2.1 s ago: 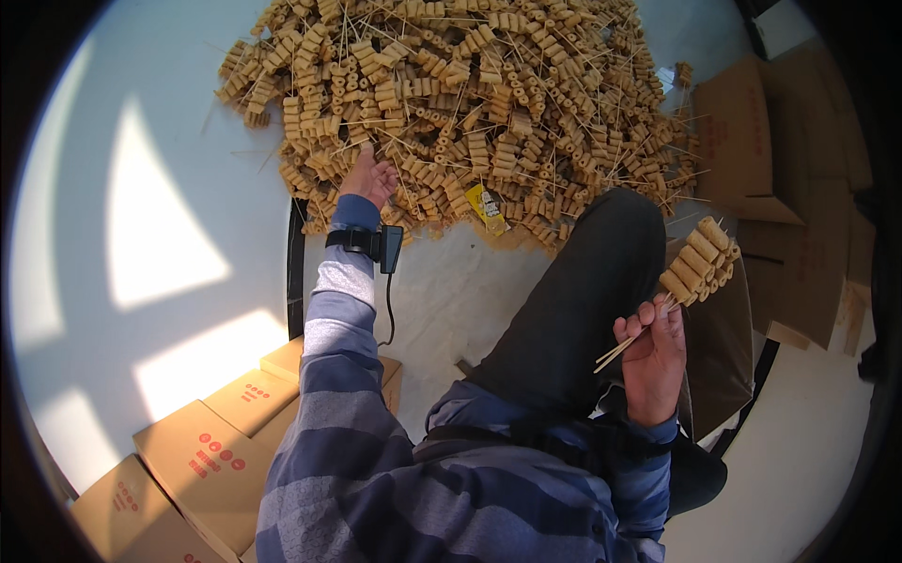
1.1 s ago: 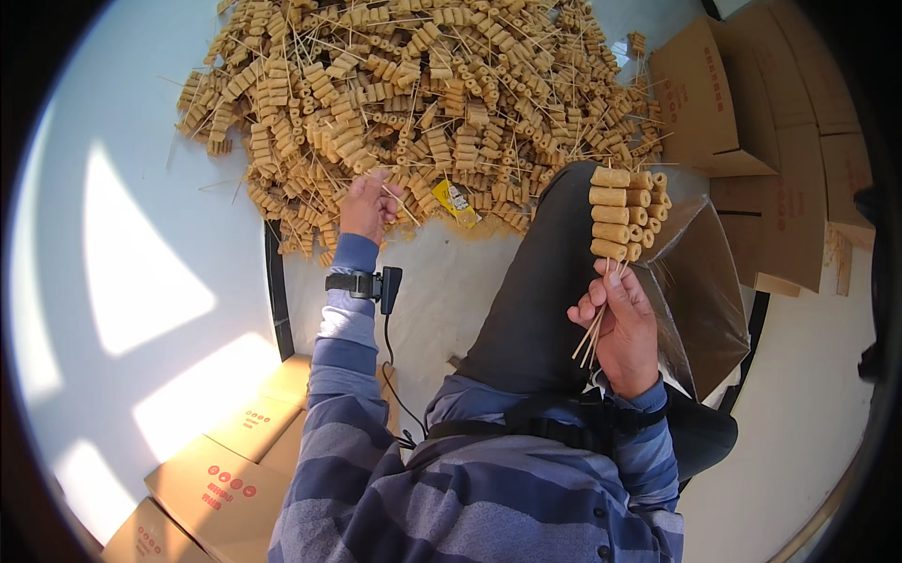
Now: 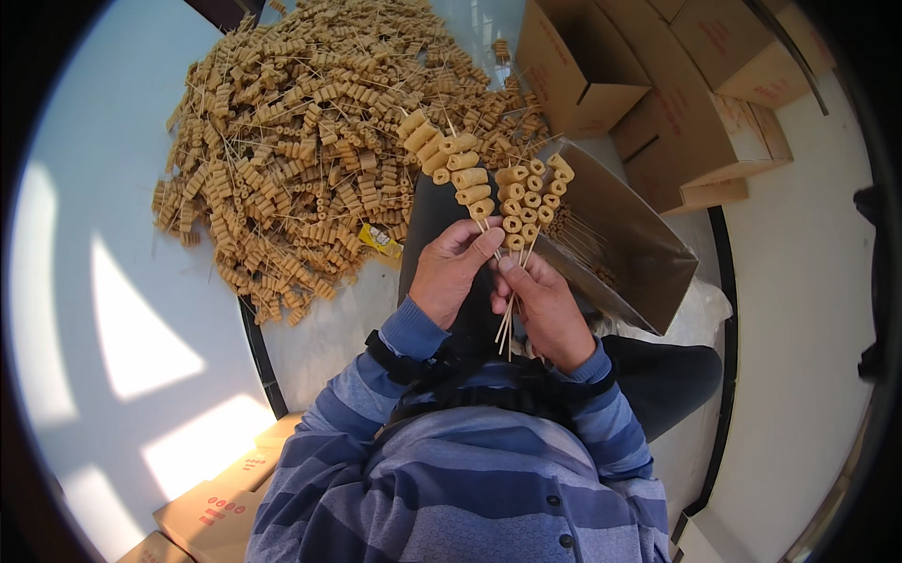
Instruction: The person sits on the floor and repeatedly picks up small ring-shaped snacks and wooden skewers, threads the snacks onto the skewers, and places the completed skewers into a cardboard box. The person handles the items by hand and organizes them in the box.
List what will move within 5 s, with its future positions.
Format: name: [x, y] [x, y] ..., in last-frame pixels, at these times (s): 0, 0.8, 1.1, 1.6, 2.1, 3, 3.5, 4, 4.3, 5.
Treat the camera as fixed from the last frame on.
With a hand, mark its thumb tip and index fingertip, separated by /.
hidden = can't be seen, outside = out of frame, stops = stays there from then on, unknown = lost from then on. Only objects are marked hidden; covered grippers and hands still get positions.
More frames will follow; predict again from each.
bunch of ring snack skewers: [527, 205] [540, 208] [536, 209] [524, 211] [517, 211] [505, 225] [498, 231] [494, 229] [493, 233] [527, 251]
left hand: [493, 235]/[497, 225] [444, 166]/[455, 147] [394, 145]/[426, 143] [441, 177]/[470, 152] [428, 182]/[464, 165] [451, 208]/[493, 186] [451, 209]/[508, 193] [444, 204]/[495, 184] [445, 205]/[499, 185] [491, 224]/[544, 203]
right hand: [507, 259]/[498, 269] [529, 273]/[515, 280] [531, 270]/[513, 280] [532, 278]/[512, 289] [533, 266]/[509, 278] [535, 271]/[509, 289] [527, 277]/[499, 298] [528, 288]/[496, 300] [520, 307]/[495, 302] [578, 238]/[566, 213]

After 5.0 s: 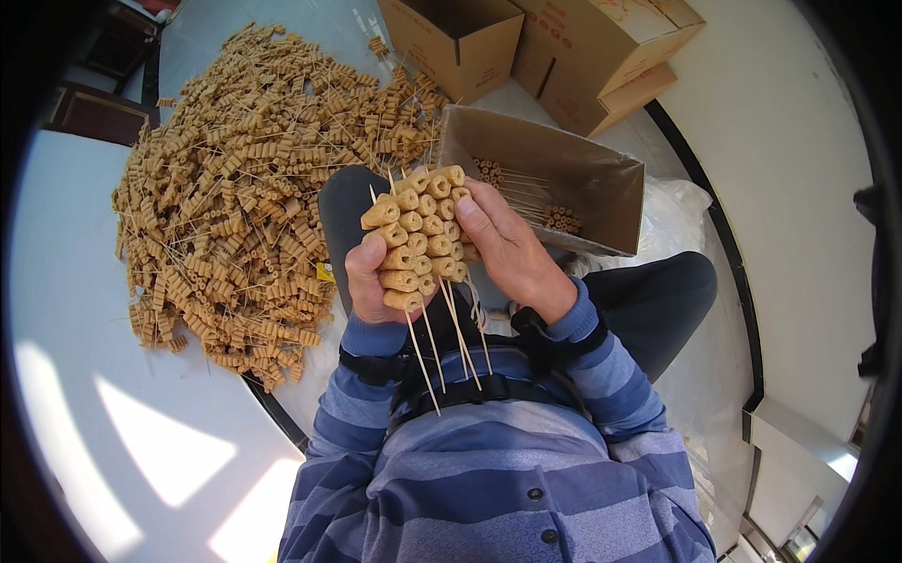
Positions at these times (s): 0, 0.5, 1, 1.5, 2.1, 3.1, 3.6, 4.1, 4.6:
bunch of ring snack skewers: [419, 239] [448, 215] [527, 214] [598, 179] [584, 209] [584, 203] [578, 204] [573, 212] [575, 212]
left hand: [361, 234]/[424, 183] [400, 198]/[441, 171] [454, 225]/[466, 196] [546, 211]/[542, 167] [561, 240]/[560, 212] [554, 221]/[571, 199] [548, 215]/[574, 202] [546, 215]/[569, 204] [550, 217]/[559, 211]
right hand: [463, 203]/[451, 181] [428, 257]/[477, 184] [472, 263]/[494, 205] [560, 263]/[577, 227] [564, 255]/[565, 250] [557, 261]/[557, 254] stops

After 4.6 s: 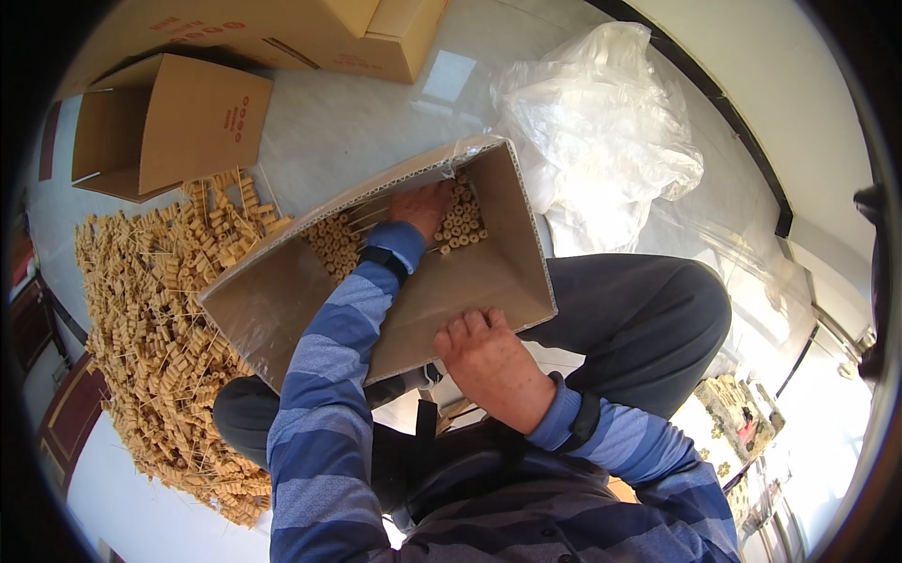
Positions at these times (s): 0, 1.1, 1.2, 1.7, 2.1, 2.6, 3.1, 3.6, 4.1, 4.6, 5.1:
left hand: [439, 201]/[446, 181] [408, 210]/[404, 198] [408, 208]/[404, 198] [408, 193]/[410, 180] [415, 209]/[418, 209] [417, 214]/[420, 217] [412, 211]/[415, 216] [414, 215]/[420, 219] [414, 213]/[418, 215] [419, 218]/[420, 220] [406, 226]/[403, 226]
right hand: [457, 353]/[460, 343] [448, 348]/[449, 340] [446, 347]/[448, 338] [442, 343]/[442, 332] [443, 343]/[443, 334] [439, 345]/[440, 333] stops

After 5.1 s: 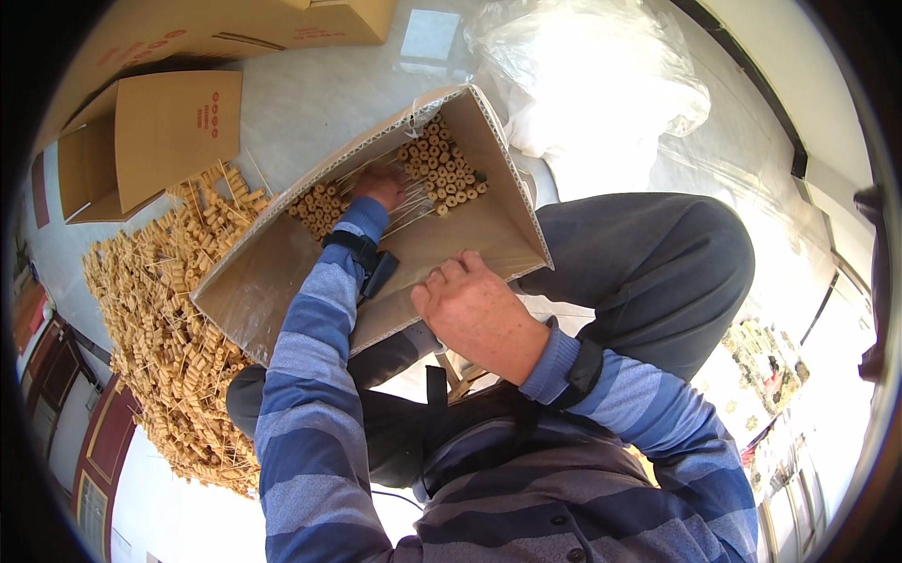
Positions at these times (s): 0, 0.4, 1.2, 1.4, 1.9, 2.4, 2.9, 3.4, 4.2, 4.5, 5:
plastic-lined open cardboard box: [383, 224] [383, 223] [377, 220] [377, 221] [382, 227] [379, 219] [383, 201] [383, 174] [377, 171] [344, 213] [363, 204]
left hand: [402, 186]/[399, 187] [422, 174]/[417, 167] [414, 181]/[408, 172] [415, 197]/[411, 193] [425, 169]/[418, 171] [383, 179]/[382, 178] [320, 234]/[314, 209] [238, 442]/[230, 422] [370, 405]/[368, 397] [350, 409]/[352, 401] [292, 412]/[304, 416]

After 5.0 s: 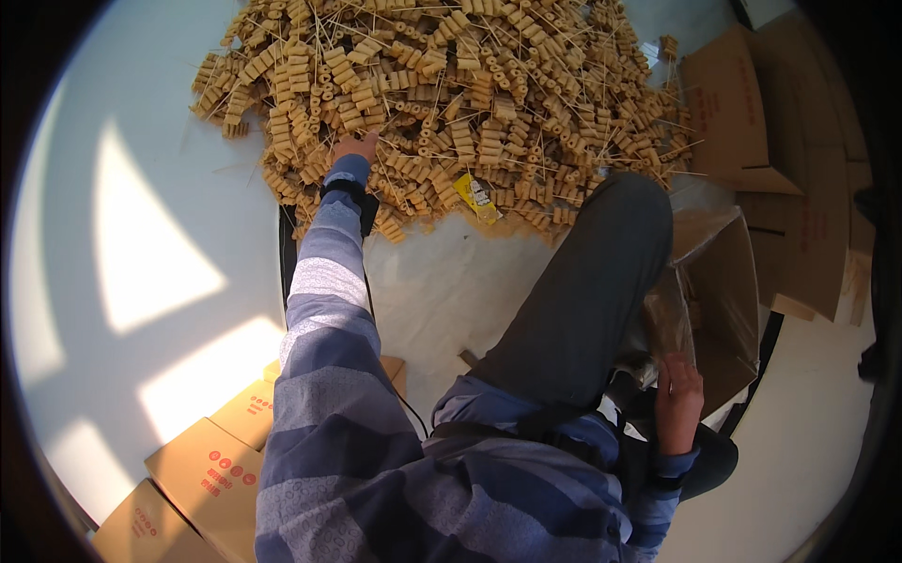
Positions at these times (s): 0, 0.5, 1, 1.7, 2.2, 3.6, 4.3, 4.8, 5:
bunch of ring snack skewers: hidden [361, 106] [362, 98] [497, 46] [734, 293] [745, 286] [738, 292] [715, 274] [714, 274]
left hand: [373, 129]/[348, 141] [386, 138]/[383, 153] [404, 128]/[414, 137] [489, 141]/[507, 157] [633, 389]/[627, 398] [362, 84]/[352, 75] [404, 168]/[394, 171] [440, 181]/[423, 191] [439, 179]/[422, 186]
right hand: [668, 368]/[669, 357] [659, 369]/[658, 360] [662, 371]/[663, 362] [662, 374]/[661, 360] [649, 345]/[614, 342] [668, 334]/[640, 325] [670, 341]/[641, 334] [655, 332]/[626, 330] [656, 333]/[626, 331]

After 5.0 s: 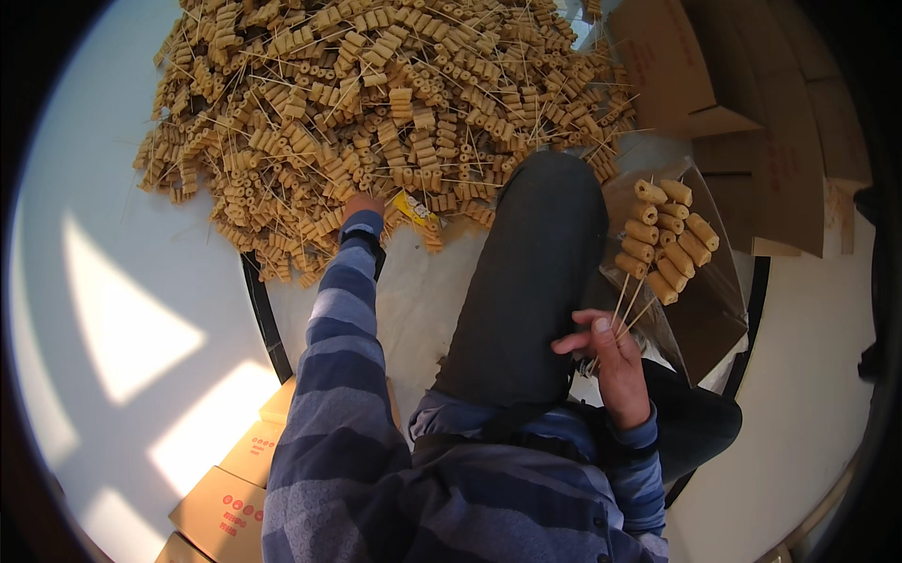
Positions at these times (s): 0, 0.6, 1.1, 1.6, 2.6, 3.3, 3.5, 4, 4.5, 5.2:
bunch of ring snack skewers: [665, 239] [657, 242] [730, 321] [710, 337] [691, 355] [657, 368] [660, 385] [676, 399] [670, 387] [704, 345]
left hand: [381, 196]/[368, 206] [523, 250]/[523, 280] [676, 374]/[671, 336] [703, 268]/[710, 292] [717, 328]/[706, 292] [687, 320]/[692, 310] [693, 335]/[703, 326] [715, 358]/[713, 337] [693, 345]/[700, 350] [728, 324]/[739, 304]
right hand: [607, 317]/[577, 318] [603, 343]/[554, 326] [650, 398]/[620, 410] [641, 423]/[602, 427] [642, 421]/[616, 407] [666, 416]/[633, 390] [719, 396]/[690, 366] [718, 386]/[708, 367] [715, 374]/[700, 354] [663, 411]/[649, 393]

